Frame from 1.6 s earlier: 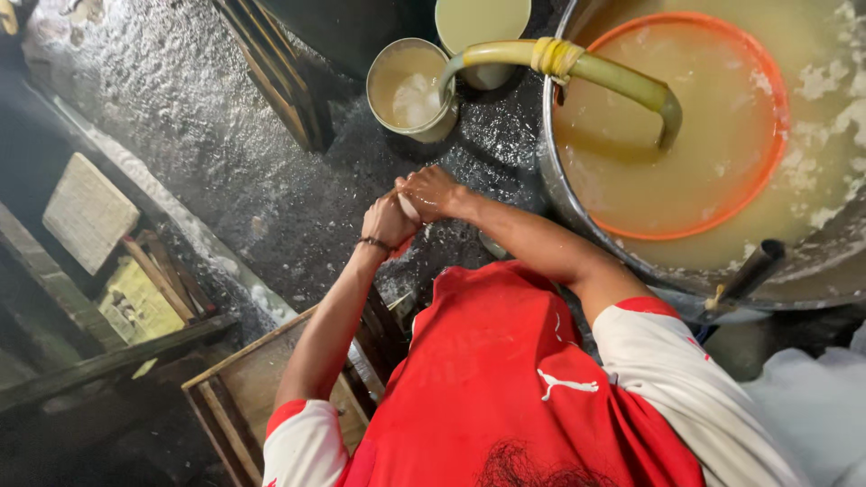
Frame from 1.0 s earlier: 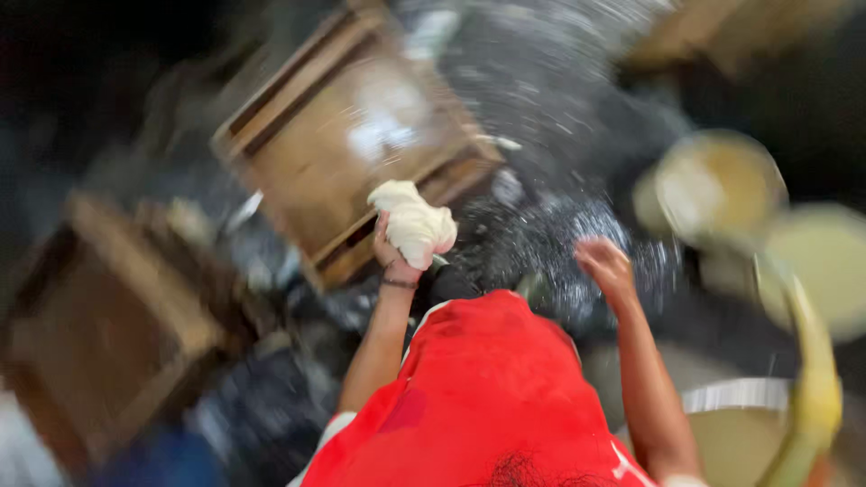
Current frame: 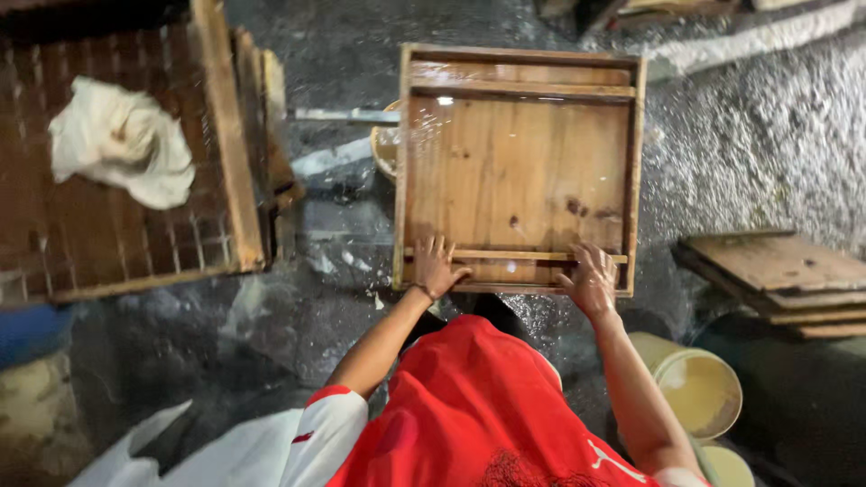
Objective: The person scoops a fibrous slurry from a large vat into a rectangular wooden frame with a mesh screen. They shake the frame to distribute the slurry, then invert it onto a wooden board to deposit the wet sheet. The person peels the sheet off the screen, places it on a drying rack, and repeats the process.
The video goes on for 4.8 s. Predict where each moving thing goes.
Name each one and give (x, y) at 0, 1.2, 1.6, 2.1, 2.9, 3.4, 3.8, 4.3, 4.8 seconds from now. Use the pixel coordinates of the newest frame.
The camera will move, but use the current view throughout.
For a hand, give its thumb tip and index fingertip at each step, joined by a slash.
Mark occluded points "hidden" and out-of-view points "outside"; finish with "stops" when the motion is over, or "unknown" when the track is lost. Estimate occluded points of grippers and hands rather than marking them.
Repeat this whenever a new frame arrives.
light wooden press board: (521, 170) (528, 165) (484, 117) (174, 128) (54, 186) stops
white mould liner cloth: hidden hidden hidden (441, 179) (514, 181) (536, 170) (510, 184) (569, 173) (735, 158)
black woven mesh mat: hidden hidden hidden (488, 98) (488, 98) (488, 98) (488, 98) (488, 98) (514, 181)
left hand: (473, 268)/(453, 238) (505, 275)/(492, 253) (420, 273)/(411, 249) (170, 267)/(141, 263) (436, 276)/(431, 246) (470, 229)/(457, 220) (449, 237)/(444, 232) (377, 247)/(340, 252) (445, 244)/(402, 238)
right hand: (558, 275)/(572, 250) (655, 264)/(645, 259) (612, 217)/(605, 218) (325, 122)/(337, 136) (530, 248)/(537, 233) (501, 154)/(502, 133) (435, 184)/(416, 145) (480, 188)/(470, 155) (748, 188)/(739, 177)

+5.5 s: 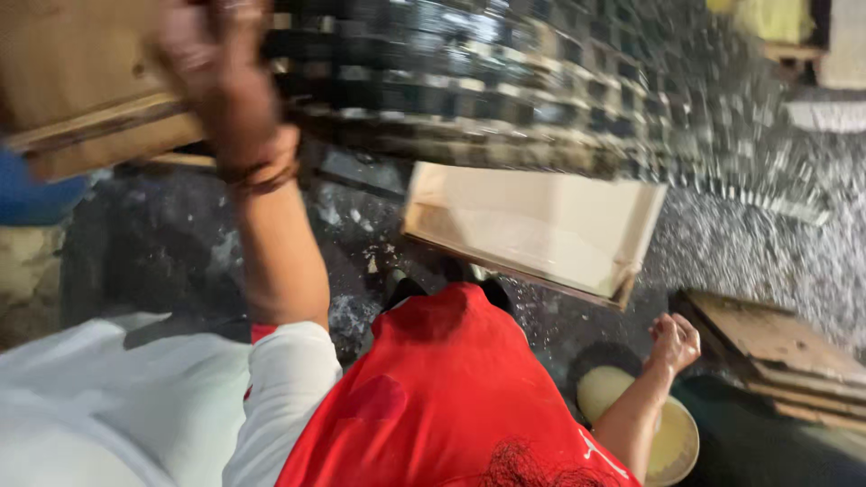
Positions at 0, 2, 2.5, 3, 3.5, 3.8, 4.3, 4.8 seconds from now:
white mould liner cloth: (534, 223) hidden (553, 165) (568, 171) (534, 206) (546, 160) (534, 163) (548, 157)
black woven mesh mat: (541, 88) hidden hidden (201, 67) stops
left hand: (257, 4)/outside outside (472, 108)/(467, 82) (377, 207)/(389, 196) (364, 278)/(361, 270) (425, 139)/(420, 124) (425, 104)/(426, 109) (392, 86)/(398, 88)

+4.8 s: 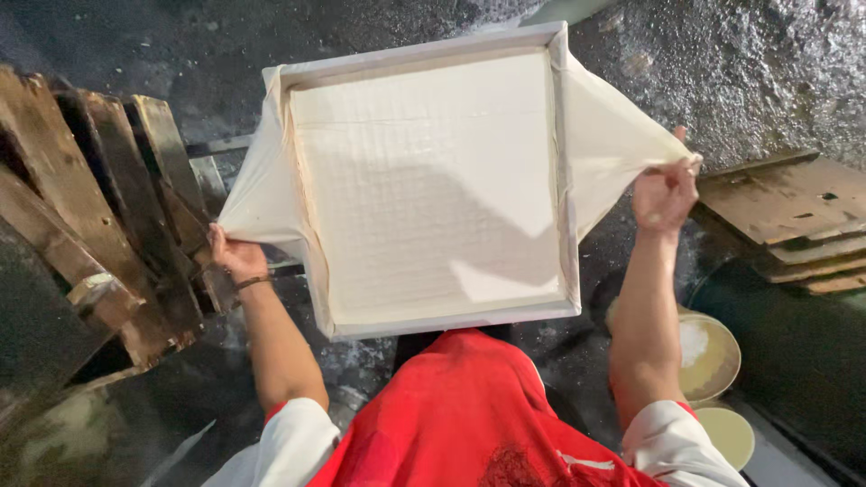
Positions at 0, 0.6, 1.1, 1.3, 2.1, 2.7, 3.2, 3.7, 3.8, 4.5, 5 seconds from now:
white mould liner cloth: (430, 187) (433, 186) (440, 128) (426, 125) (455, 180) (445, 160) stops
dark wet wooden board: (785, 203) (785, 203) (785, 203) (785, 203) (785, 203) (785, 203) (785, 203) (785, 203) (785, 203) (831, 173) (836, 118)
left hand: (225, 207)/(238, 197) (307, 267)/(301, 261) (254, 262)/(247, 259) (315, 306)/(304, 294) (571, 369)/(565, 357) (620, 342)/(610, 332) (707, 254)/(704, 250) (634, 227)/(625, 229) (628, 243)/(618, 242) (638, 285)/(634, 291) (688, 198)/(636, 203)
right hand: (668, 147)/(660, 144) (597, 277)/(624, 236) (541, 392)/(551, 375) (536, 439)/(546, 427) outside (642, 465)/(654, 457) (710, 389)/(711, 381) (820, 259)/(812, 252) (837, 228)/(837, 225) (845, 168)/(849, 174) outside

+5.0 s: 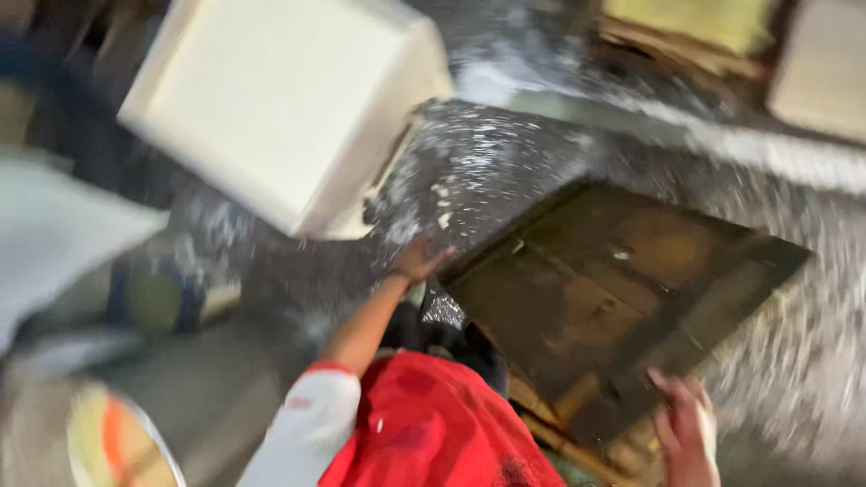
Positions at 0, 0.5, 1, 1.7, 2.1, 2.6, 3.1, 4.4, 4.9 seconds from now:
dark wet wooden board: (622, 300) (472, 167) (334, 112) (287, 81) (285, 94) (261, 61) (271, 92) (241, 158) (241, 158)
left hand: (456, 256)/(434, 240) (307, 221)/(286, 210) (198, 123)/(189, 118) (217, 77)/(179, 13) (255, 72)/(227, 19) (248, 67)/(230, 20) (219, 115)/(198, 68) (313, 310)/(328, 308) (295, 293)/(316, 285)
right hand: (655, 366)/(666, 369) (564, 259)/(559, 254) (409, 216)/(415, 212) (353, 168)/(358, 149) (346, 148)/(367, 126) (331, 129)/(353, 105) (325, 276)/(334, 273) (195, 314)/(198, 312) (225, 356)/(233, 361)

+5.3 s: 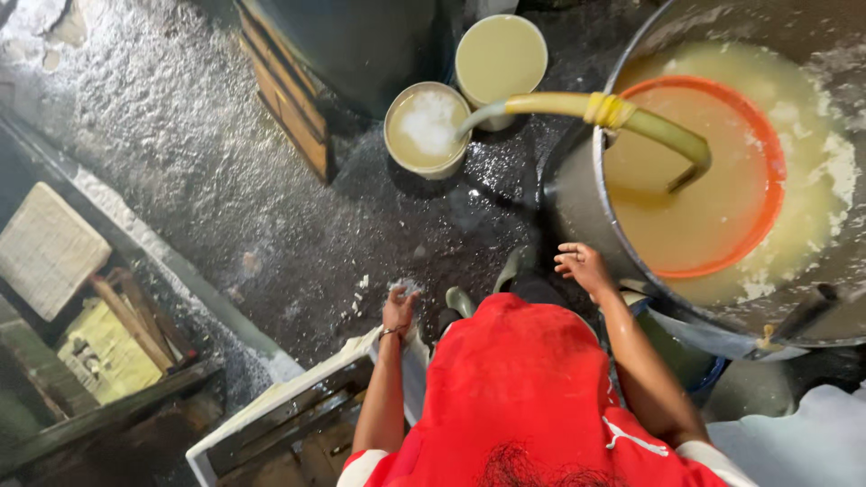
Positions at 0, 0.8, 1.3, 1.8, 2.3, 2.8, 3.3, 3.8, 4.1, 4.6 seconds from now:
left hand: (422, 283)/(408, 277) (469, 213)/(461, 215) (491, 155)/(478, 158) (479, 160)/(470, 171) (490, 155)/(483, 161) (474, 169)/(460, 173) (485, 167)/(476, 175) (490, 167)/(483, 175) (487, 166)/(474, 178) (479, 181)/(469, 185)
right hand: (557, 249)/(554, 241) (654, 235)/(664, 225) (660, 246)/(678, 240) (665, 247)/(694, 243) (647, 244)/(681, 241) (657, 247)/(665, 248) (653, 244)/(672, 242) (671, 251)/(674, 251) (667, 247)/(669, 244) (643, 243)/(651, 241)

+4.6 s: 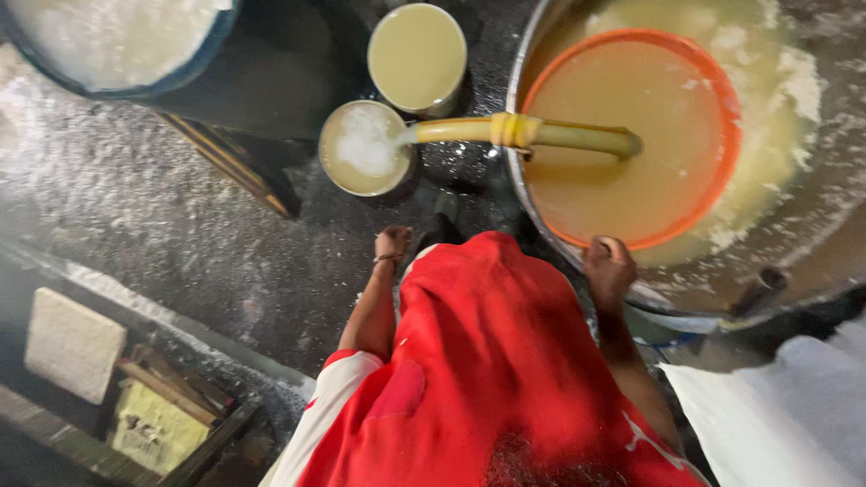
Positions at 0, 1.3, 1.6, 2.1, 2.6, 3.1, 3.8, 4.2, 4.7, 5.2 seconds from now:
yellow siphon hose: (514, 131) (521, 140) (520, 153) (507, 171) (514, 163) (539, 154) (498, 117) (517, 113) stops
left hand: (417, 215)/(411, 218) (432, 99)/(438, 111) (417, 107)/(407, 113) (420, 120)/(418, 123) (413, 113)/(403, 117) (424, 93)/(406, 107) (389, 48)/(394, 54) (430, 61)/(424, 62) (442, 67)/(441, 70) (434, 101)/(442, 105)
right hand: (589, 239)/(598, 235) (650, 119)/(641, 119) (642, 136)/(623, 135) (625, 146)/(621, 149) (623, 139)/(621, 142) (630, 137)/(625, 139) (607, 107)/(602, 107) (638, 104)/(633, 106) (641, 107)/(638, 114) (641, 148)/(646, 150)

